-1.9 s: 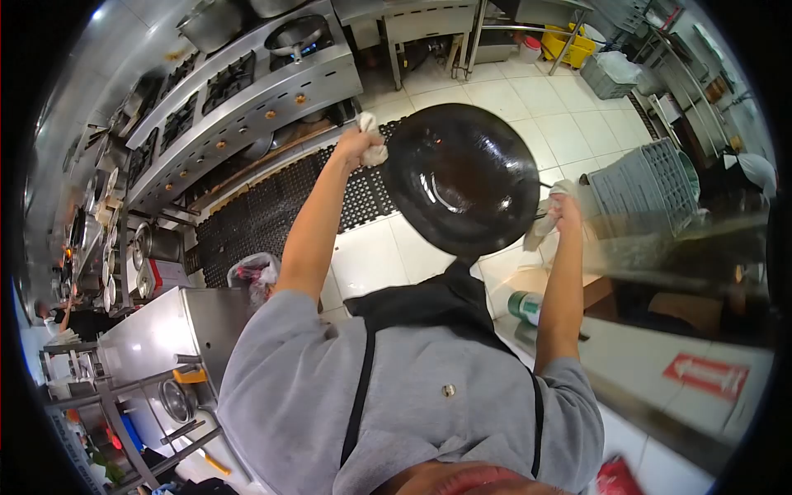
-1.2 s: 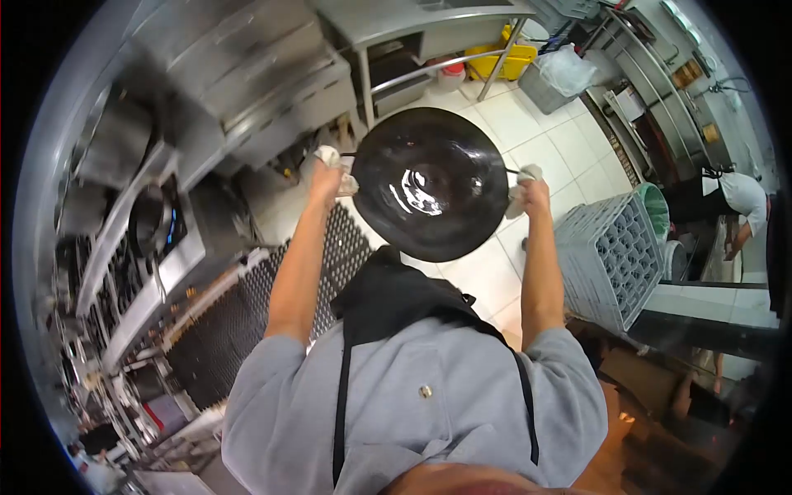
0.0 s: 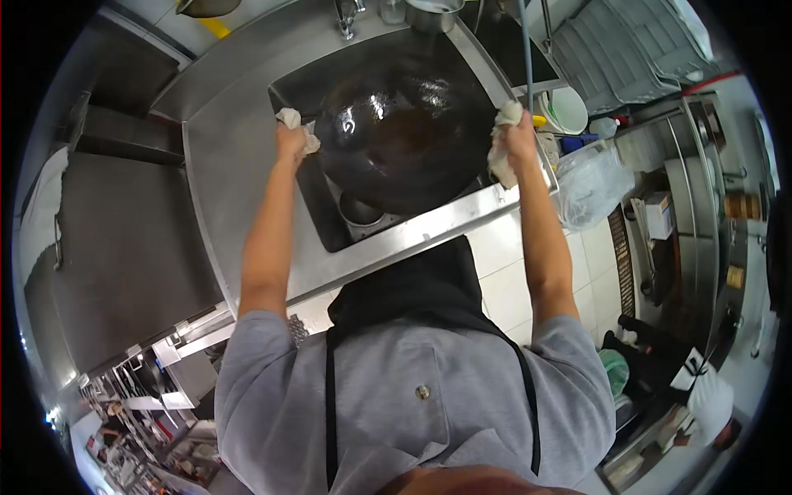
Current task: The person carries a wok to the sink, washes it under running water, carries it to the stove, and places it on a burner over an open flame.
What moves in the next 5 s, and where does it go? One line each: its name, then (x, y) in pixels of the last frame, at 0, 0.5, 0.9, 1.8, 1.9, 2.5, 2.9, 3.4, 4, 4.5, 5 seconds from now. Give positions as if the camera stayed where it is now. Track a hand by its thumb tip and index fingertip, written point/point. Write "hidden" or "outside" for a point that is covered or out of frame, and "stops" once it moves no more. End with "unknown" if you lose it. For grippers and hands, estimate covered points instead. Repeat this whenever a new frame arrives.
black two-handled wok: (406, 127) (389, 142) (368, 112) (387, 133) (388, 134) (388, 120) (411, 84) (410, 84) (389, 120) (388, 132) (403, 142)
off-white cloth: (297, 129) (309, 151) (360, 129) (210, 180) stops
off-white cloth: (504, 142) (463, 145) (392, 128) (219, 142) stops
chrome faucet handle: (359, 10) (359, 10) (359, 10) (374, 33) (374, 31) (370, 18) (366, 8) (366, 8) hidden hidden hidden
left hand: (301, 125)/(294, 116) (309, 143)/(303, 137) (368, 115)/(366, 111) (336, 184)/(329, 192) (344, 191)/(340, 199) (350, 156)/(355, 162) (362, 49)/(365, 48) (358, 38)/(361, 43) (325, 133)/(332, 135) (323, 163)/(330, 163) (346, 192)/(352, 192)
right hand: (502, 122)/(506, 110) (461, 135)/(463, 126) (384, 126)/(377, 97) (370, 38)/(367, 29) (369, 52)/(364, 46) (355, 63)/(352, 68) (360, 30)/(353, 30) outside (415, 10)/(413, 8) (413, 10)/(414, 9) outside

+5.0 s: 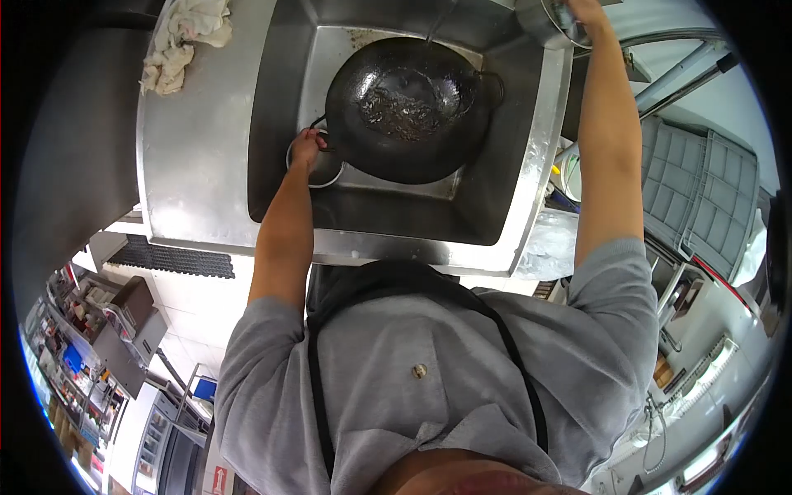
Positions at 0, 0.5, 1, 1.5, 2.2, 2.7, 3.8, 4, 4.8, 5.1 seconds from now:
black two-handled wok: (407, 110) (386, 82) hidden hidden (391, 111) (384, 116) (378, 145) (381, 148) (373, 125) (377, 128)
blue-green scouring pad: (566, 17) (579, 25) hidden hidden (339, 68) (335, 123) (440, 133) (394, 184) (368, 179) (414, 136)
left hand: (314, 129)/(321, 131) (305, 82)/(317, 89) unknown
right hand: (564, 1)/outside (584, 9)/outside unknown

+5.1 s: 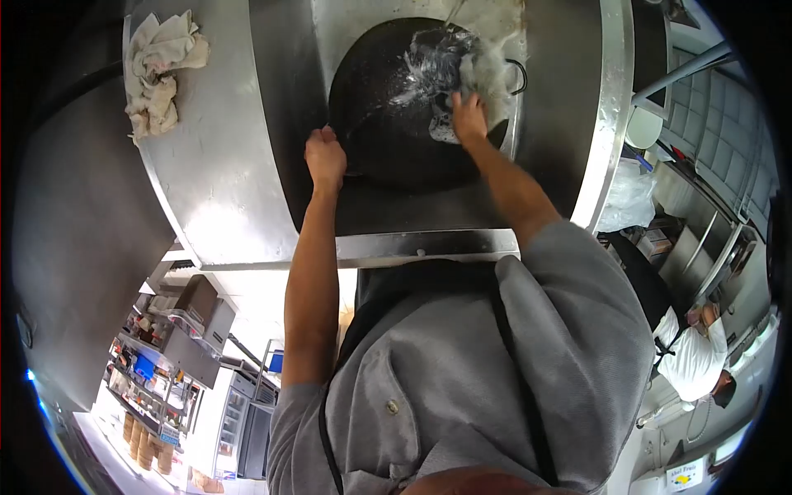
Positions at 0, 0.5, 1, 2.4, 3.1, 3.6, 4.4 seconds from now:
black two-handled wok: (418, 104) (421, 103) (423, 106) (430, 121) (469, 88) (409, 115) (390, 108)
blue-green scouring pad: (460, 99) (440, 123) (482, 98) (484, 108) (615, 113) outside (348, 116)
left hand: (327, 128)/(333, 137) (330, 130)/(335, 140) (339, 139)/(347, 149) (337, 147)/(345, 149) (412, 152)/(403, 128) (321, 152)/(323, 149) (270, 81)/(258, 91)
right hand: (447, 113)/(449, 97) (431, 132)/(429, 117) (465, 121)/(464, 104) (473, 121)/(476, 105) (628, 118)/(618, 84) unknown

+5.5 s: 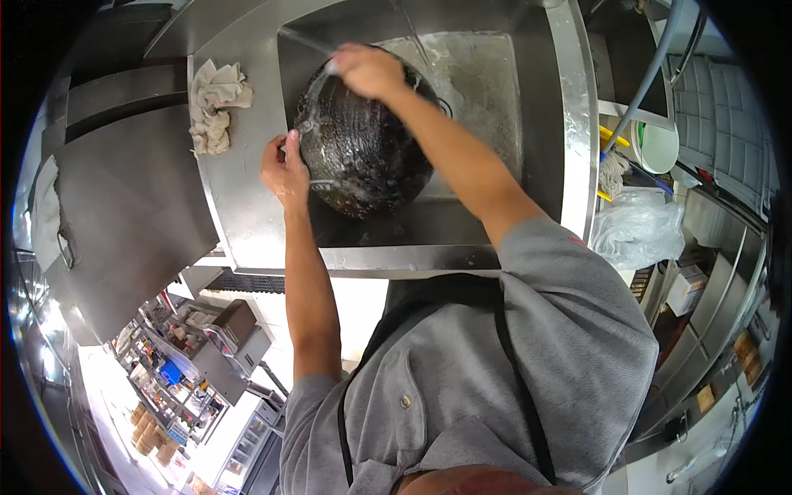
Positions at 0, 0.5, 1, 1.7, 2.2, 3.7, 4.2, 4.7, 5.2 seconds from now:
black two-handled wok: (368, 134) (370, 121) (372, 119) (361, 102) (368, 113) (378, 105) (435, 88) (374, 101) (323, 134)
blue-green scouring pad: (337, 66) (386, 116) (340, 104) (418, 100) hidden (450, 104) (524, 129) outside outside
left hand: (295, 132)/(287, 141) (296, 105)/(285, 117) (273, 83)/(285, 87) (263, 88)/(264, 79) (268, 98)/(272, 95) (294, 78)/(289, 94) (409, 12)/outside (339, 49)/(336, 28) (316, 86)/(303, 92)
right hand: (343, 71)/(336, 63) (389, 121)/(393, 91) (348, 116)/(333, 96) (417, 111)/(424, 93) (450, 114)/(444, 119) (457, 97)/(447, 98) (528, 112)/(519, 117) outside outside

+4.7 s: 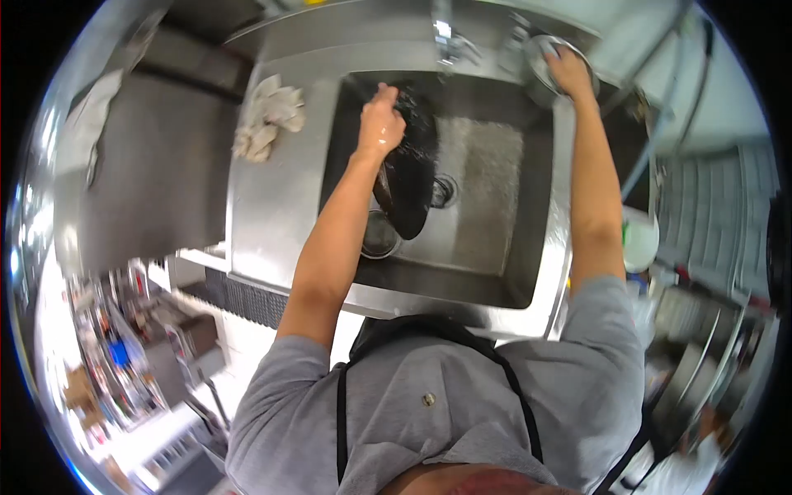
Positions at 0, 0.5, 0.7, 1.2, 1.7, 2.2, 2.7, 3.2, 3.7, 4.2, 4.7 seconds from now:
black two-handled wok: (407, 161) (360, 174) (359, 196) (398, 213) (385, 207) (410, 211) (404, 205) (386, 211) (348, 194) (404, 202) (498, 190)
blue-green scouring pad: (548, 51) (551, 48) (572, 43) (392, 125) (447, 197) (387, 220) (454, 193) (499, 144) (560, 77) stops
left hand: (394, 111)/(397, 93) (371, 134)/(356, 135) (349, 138)/(343, 146) (348, 208)/(343, 216) (328, 213)/(331, 210) (359, 218)/(364, 221) (348, 218)/(351, 206) (302, 207)/(302, 221) (268, 205)/(270, 224) (275, 183)/(276, 196) (423, 162)/(423, 170)
right hand: (548, 55)/(553, 48) (548, 51)/(549, 42) (553, 54)/(561, 39) (396, 136)/(406, 123) (445, 227)/(440, 214) (396, 218)/(396, 205) (461, 207)/(456, 198) (551, 65)/(557, 56) (430, 101)/(432, 102) (535, 152)/(527, 152) (572, 225)/(572, 207)

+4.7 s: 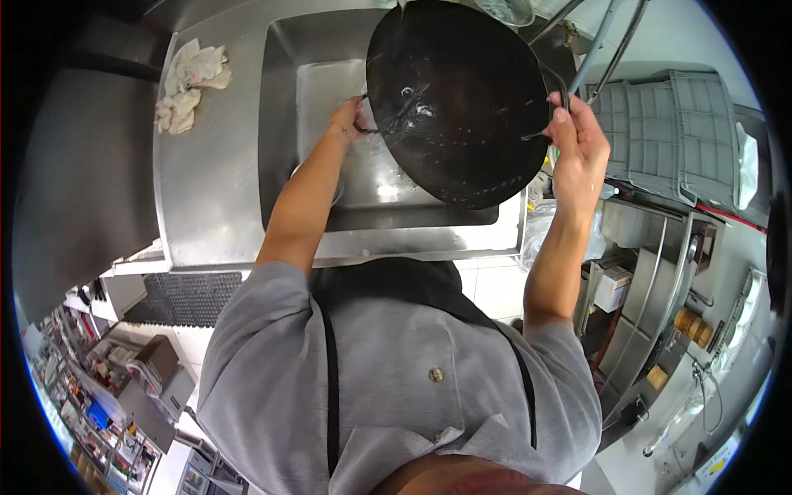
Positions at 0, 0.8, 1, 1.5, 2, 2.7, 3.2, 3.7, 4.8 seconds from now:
black two-handled wok: (458, 103) (368, 70) (328, 62) (351, 114) (399, 78) (375, 59) (280, 96) (164, 297) (243, 436)
chrome faucet handle: outside outside outside outside outside outside outside outside (240, 124)
left hand: (362, 97)/(362, 106) (245, 62)/(241, 60) (207, 79)/(205, 76) (203, 174)/(220, 187) (271, 75)/(279, 78) (258, 68)/(258, 71) (132, 161)/(154, 140) unknown
right hand: (560, 109)/(553, 96) (489, 79)/(487, 87) (448, 50)/(450, 59) (460, 92)/(458, 99) (524, 62)/(516, 57) (473, 50)/(476, 41) (368, 45)/(350, 59) outside (248, 230)/(257, 229)

